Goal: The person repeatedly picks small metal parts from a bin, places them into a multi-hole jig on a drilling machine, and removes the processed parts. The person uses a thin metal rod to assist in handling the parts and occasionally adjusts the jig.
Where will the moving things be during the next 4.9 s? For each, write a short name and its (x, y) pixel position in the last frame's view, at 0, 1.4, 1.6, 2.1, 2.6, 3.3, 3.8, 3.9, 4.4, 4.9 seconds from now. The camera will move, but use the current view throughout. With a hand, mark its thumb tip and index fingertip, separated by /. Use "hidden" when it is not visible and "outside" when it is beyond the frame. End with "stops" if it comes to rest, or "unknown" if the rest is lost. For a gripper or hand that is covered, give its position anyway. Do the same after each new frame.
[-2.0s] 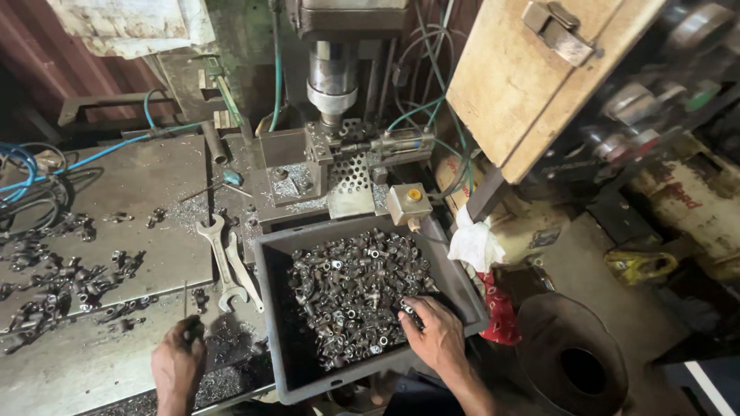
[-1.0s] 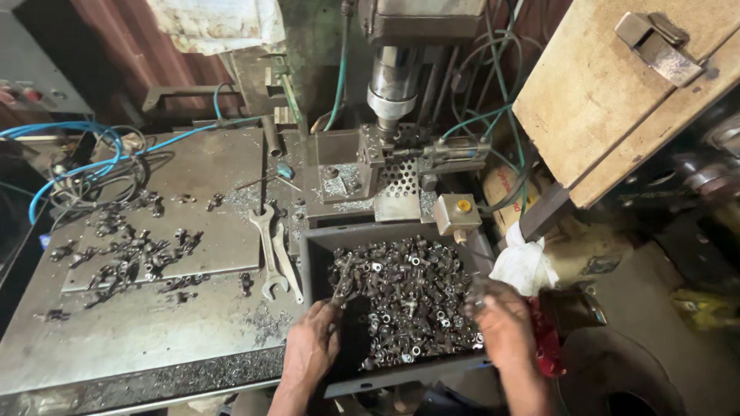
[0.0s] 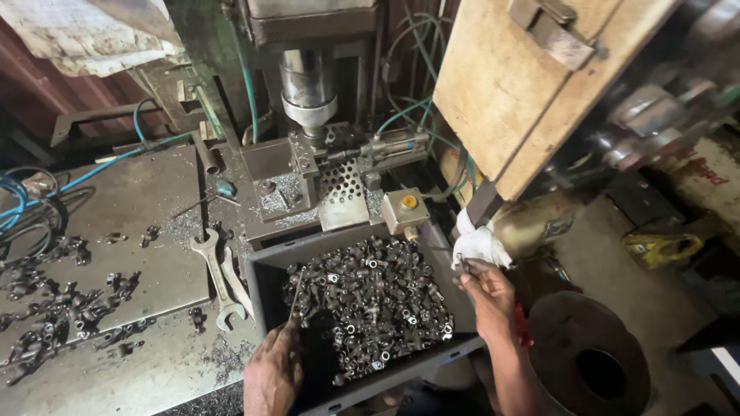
thin metal rod tool: (295, 300) hidden hidden hidden (311, 178) (306, 282) (306, 274) stops
small metal rocker part: (461, 269) (459, 287) (463, 286) (462, 286) (461, 282) (345, 190) (337, 168) stops
small metal rocker part: (324, 161) (323, 165) (329, 166) (331, 166) (319, 179) (303, 278) stops
left hand: (292, 358)/(293, 319) (299, 181)/(295, 187) (306, 183)/(302, 186) (311, 177)/(309, 179) (320, 179)/(319, 176) (299, 303)/(303, 283) (296, 297)/(300, 278) stops
right hand: (465, 278)/(468, 262) (458, 303)/(461, 293) (462, 303)/(464, 293) (462, 302)/(464, 292) (463, 299)/(465, 289) (351, 190)/(352, 185) (342, 167)/(342, 167) (343, 172)/(341, 168) (347, 170)/(348, 169) (346, 173)/(349, 171)

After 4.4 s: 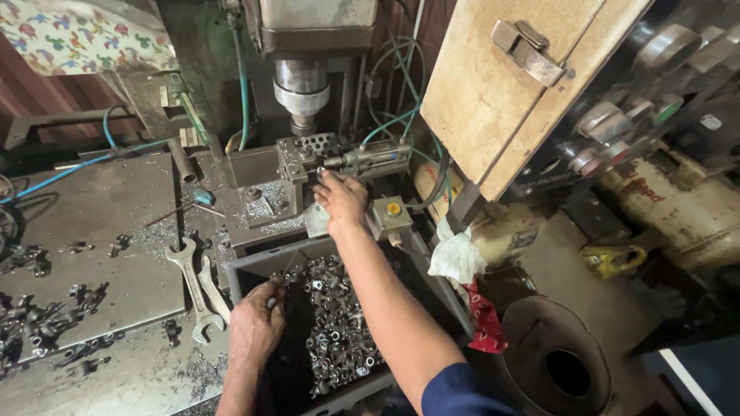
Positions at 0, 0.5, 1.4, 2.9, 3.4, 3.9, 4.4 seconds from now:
thin metal rod tool: (283, 275) (284, 273) (281, 272) (162, 255) (180, 218) (183, 224) (228, 277)
small metal rocker part: (321, 173) (318, 173) (313, 163) stops
left hand: (274, 302)/(279, 281) (274, 300)/(278, 279) (275, 299)/(279, 278) (179, 253)/(172, 250) (193, 233)/(191, 242) (198, 223)/(190, 222) (245, 297)/(241, 287)
right hand: (326, 174)/(328, 174) (326, 178)/(329, 176) (316, 169)/(318, 164) (359, 349)/(360, 328) (362, 351)/(363, 333) (364, 355)/(366, 338) (358, 347)/(361, 330)

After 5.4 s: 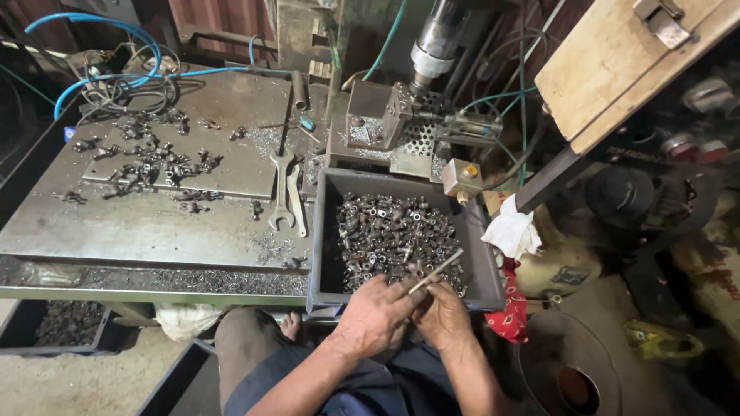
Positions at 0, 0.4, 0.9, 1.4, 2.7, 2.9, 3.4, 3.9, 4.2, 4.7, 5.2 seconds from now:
thin metal rod tool: (434, 273) (379, 250) (378, 240) (376, 251) (376, 244) (376, 246) (377, 249) (378, 248) (378, 248) (374, 241) (368, 242)
small metal rocker part: (419, 283) (442, 258) (413, 257) (413, 276) (396, 333) (383, 339) (355, 334) (359, 346) (362, 353) (367, 367) (373, 361)
left hand: (402, 320)/(421, 290) (359, 291)/(370, 264) (376, 278)/(367, 246) (368, 282)/(362, 264) (371, 269)/(359, 257) (370, 269)/(359, 256) (368, 272)/(360, 258) (370, 271)/(363, 258) (370, 271)/(363, 262) (376, 272)/(368, 270) (374, 281)/(367, 278)
right hand: (429, 284)/(421, 268) (435, 269)/(439, 258) (411, 269)/(420, 258) (407, 278)/(415, 269) (400, 341)/(396, 329) (389, 345)/(388, 336) (365, 331)/(369, 318) (358, 335)/(365, 328) (340, 365)/(346, 357) (367, 372)/(369, 365) (378, 370)/(373, 361)

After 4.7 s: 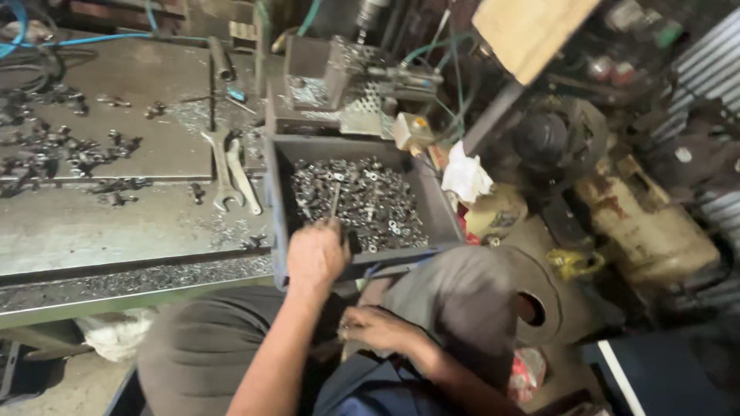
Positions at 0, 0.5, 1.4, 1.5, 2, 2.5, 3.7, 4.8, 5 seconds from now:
thin metal rod tool: (335, 203) (329, 206) (324, 209) (319, 208) (316, 206) (328, 208) (318, 213) (317, 210) (311, 211)
small metal rocker part: (345, 332) (347, 318) (427, 174) (430, 187) (420, 199) (422, 197) stops
left hand: (342, 234)/(333, 234) (342, 243)/(334, 242) (309, 243)/(315, 226) (307, 245)/(311, 226) (299, 228)/(301, 227) (317, 246)/(320, 224) (323, 266)/(312, 234) (329, 241)/(317, 230) (322, 250)/(307, 235)
right hand: (345, 336)/(346, 330) (359, 329)/(352, 322) (430, 187)/(430, 184) (429, 196)/(430, 194) (418, 210)/(418, 207) (421, 210)/(422, 207) stops

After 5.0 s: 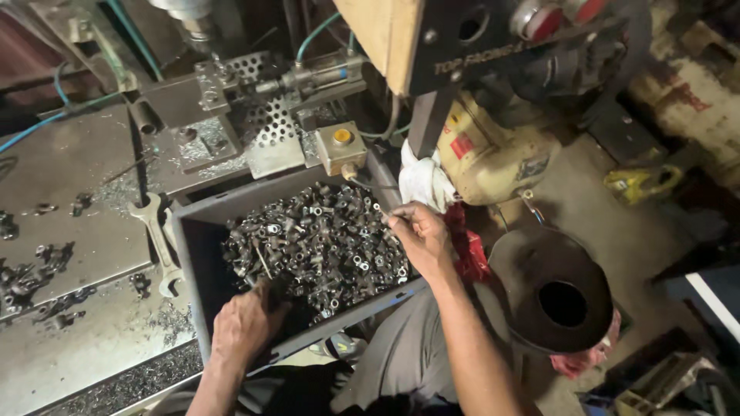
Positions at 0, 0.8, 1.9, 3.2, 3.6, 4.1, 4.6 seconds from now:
thin metal rod tool: (264, 263) (267, 279) hidden (218, 207) (216, 206) (219, 210) (220, 213)
small metal rocker part: (235, 91) (235, 91) (228, 92) (225, 232) (224, 230) (228, 233) (232, 233)
small metal rocker part: (384, 213) (383, 214) (383, 212) (262, 92) (233, 89) stops
left hand: (287, 306)/(269, 290) (302, 323)/(298, 307) (207, 111)/(204, 109) (220, 234)/(220, 220) (219, 233)/(216, 217) (220, 241)/(219, 221) (221, 244)/(219, 223)
right hand: (392, 222)/(392, 217) (390, 224)/(391, 219) (391, 224)/(391, 218) (273, 90)/(276, 90) (275, 133)/(277, 109) (322, 144)/(326, 105) (297, 278)/(298, 230)

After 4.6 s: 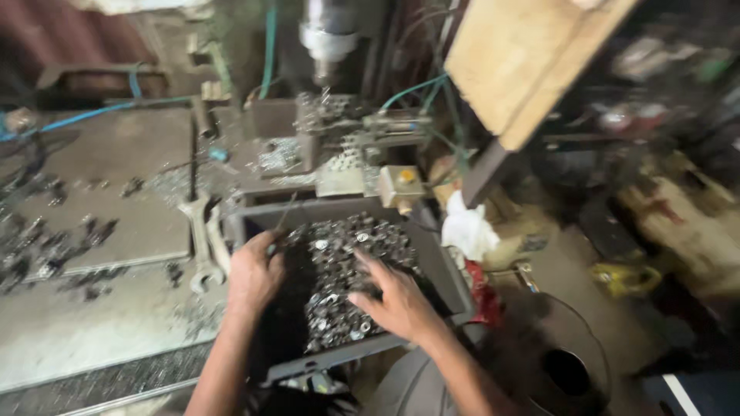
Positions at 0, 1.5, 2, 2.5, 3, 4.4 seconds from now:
thin metal rod tool: (281, 223) (218, 293) (354, 268) (291, 283) (295, 284) hidden
small metal rocker part: hidden (361, 298) (356, 297) (360, 297) (403, 226) (420, 252)
left hand: (275, 252)/(277, 232) (219, 311)/(215, 297) (343, 310)/(353, 291) (280, 323)/(286, 306) (281, 333)/(287, 298) (302, 136)/(292, 138)
right hand: (351, 294)/(358, 251) (353, 309)/(357, 283) (361, 306)/(356, 299) (365, 303)/(360, 298) (414, 248)/(412, 241) (424, 259)/(428, 257)

